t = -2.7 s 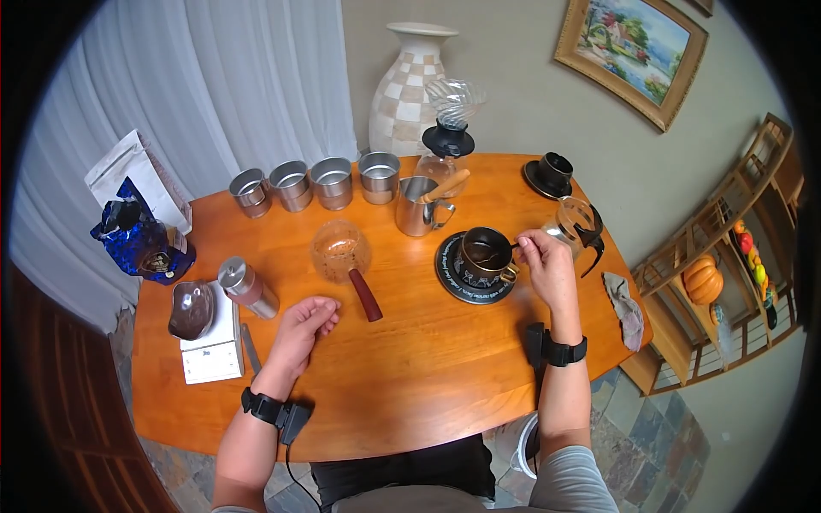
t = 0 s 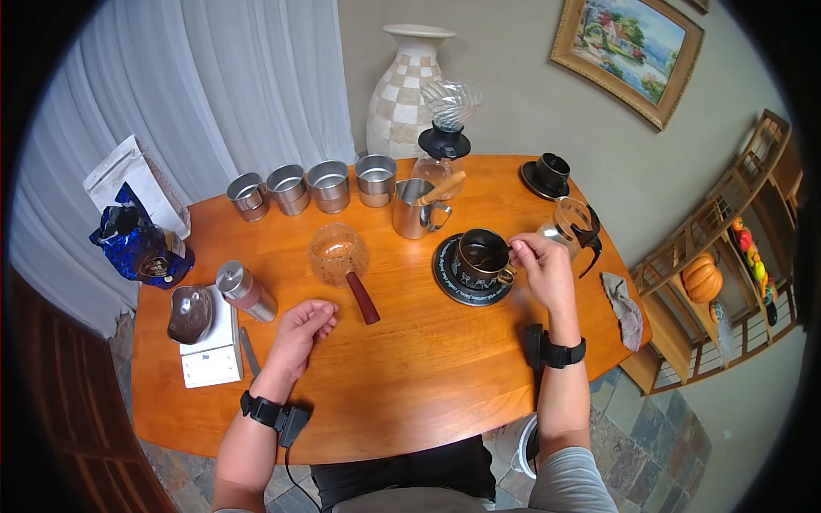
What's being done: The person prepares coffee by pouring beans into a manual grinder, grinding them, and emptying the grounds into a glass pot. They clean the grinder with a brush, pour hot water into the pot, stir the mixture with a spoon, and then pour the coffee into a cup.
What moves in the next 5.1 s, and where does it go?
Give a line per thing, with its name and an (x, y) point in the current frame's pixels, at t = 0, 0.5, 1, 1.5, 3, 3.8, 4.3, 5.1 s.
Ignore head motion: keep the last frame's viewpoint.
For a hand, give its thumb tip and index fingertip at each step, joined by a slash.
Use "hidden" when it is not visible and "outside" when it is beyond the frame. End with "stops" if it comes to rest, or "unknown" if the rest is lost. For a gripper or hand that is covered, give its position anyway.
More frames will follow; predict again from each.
black stirring spoon: (504, 249) (513, 254) (494, 248) (504, 250) (512, 251) (509, 249) (508, 248) (502, 265)

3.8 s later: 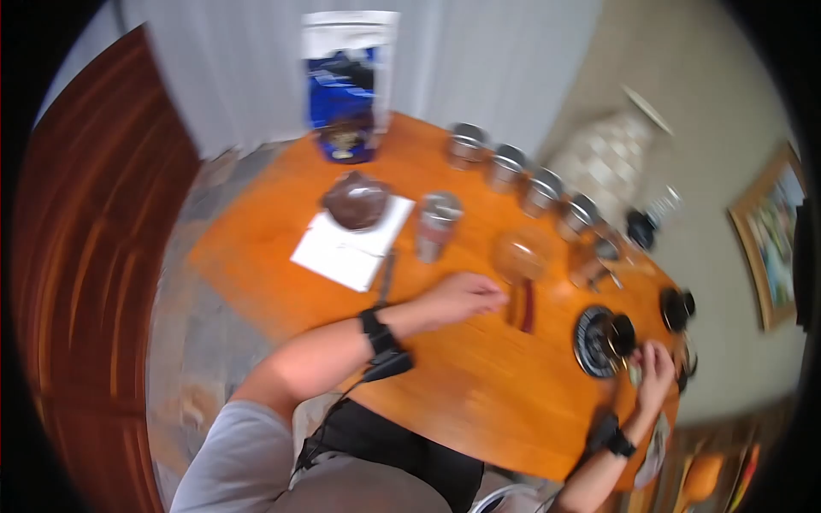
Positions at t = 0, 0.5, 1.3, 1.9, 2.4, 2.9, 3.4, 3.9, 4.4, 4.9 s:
black cup with gold handle: (617, 337) (617, 337) (617, 337) (615, 338) (614, 337) (619, 344) (634, 352) (636, 402) outside outside
black stirring spoon: (640, 348) (640, 346) (624, 356) (625, 348) (626, 342) (632, 345) (653, 354) (655, 405) outside outside
left hand: (503, 297)/(503, 302) (501, 296)/(502, 303) (502, 297)/(501, 303) (503, 296)/(501, 303) (503, 296)/(501, 303) (503, 295)/(501, 304) (502, 295)/(501, 302) (500, 294)/(500, 301) (496, 289)/(498, 294) (493, 284)/(496, 288)
right hand: (649, 344)/(644, 344) (657, 345)/(652, 347) (637, 351)/(633, 355) (636, 342)/(622, 362) (634, 342)/(618, 359) (644, 343)/(632, 354) (659, 349)/(649, 356) (660, 401)/(657, 396) outside outside

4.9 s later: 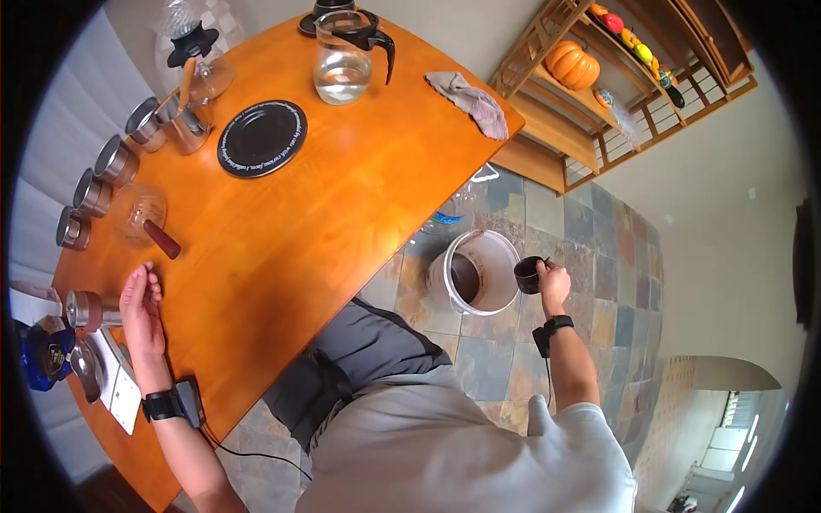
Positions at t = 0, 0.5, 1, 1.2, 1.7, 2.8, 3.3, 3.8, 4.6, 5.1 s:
black cup with gold handle: (530, 274) (528, 279) (519, 265) (517, 264) (521, 268) (518, 281) (527, 281) (552, 254) (274, 116) (249, 126)
black stirring spoon: (540, 264) hidden hidden hidden hidden hidden hidden (562, 253) (259, 92) (235, 108)
right hand: (540, 261)/(546, 262) (531, 267)/(533, 270) (523, 257)/(524, 261) (522, 255)/(523, 259) (526, 258)/(530, 260) (516, 258)/(520, 255) (535, 262)/(542, 262) (574, 243)/(568, 251) (295, 80)/(296, 91) (264, 91)/(267, 102)

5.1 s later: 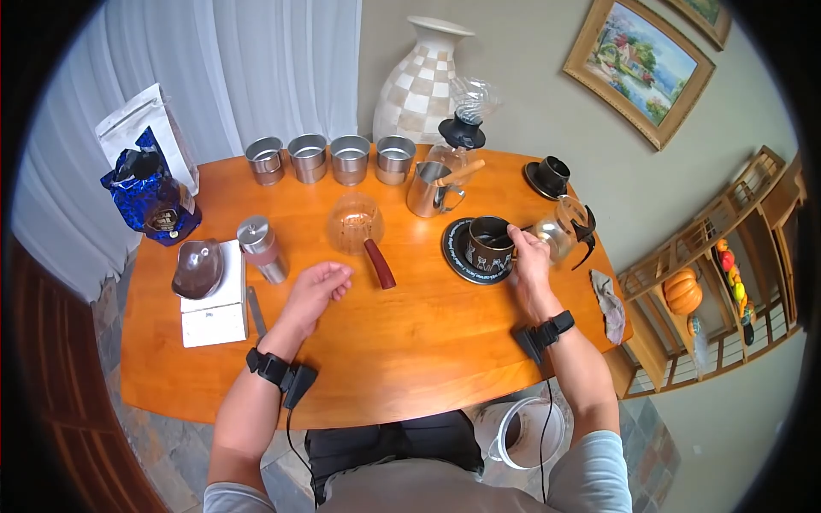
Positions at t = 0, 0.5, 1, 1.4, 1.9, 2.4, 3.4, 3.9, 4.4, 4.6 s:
left hand: (346, 271)/(351, 275) (346, 271)/(352, 275) (347, 270)/(353, 276) (350, 272)/(353, 277) (349, 271)/(353, 276) (349, 270)/(353, 276) (307, 249)/(319, 253) (138, 168)/(133, 167) (161, 170)/(141, 169) (141, 165)/(130, 156)
right hand: (512, 228)/(504, 234) (510, 229)/(506, 243) (515, 241)/(512, 247) (601, 250)/(602, 224) unknown

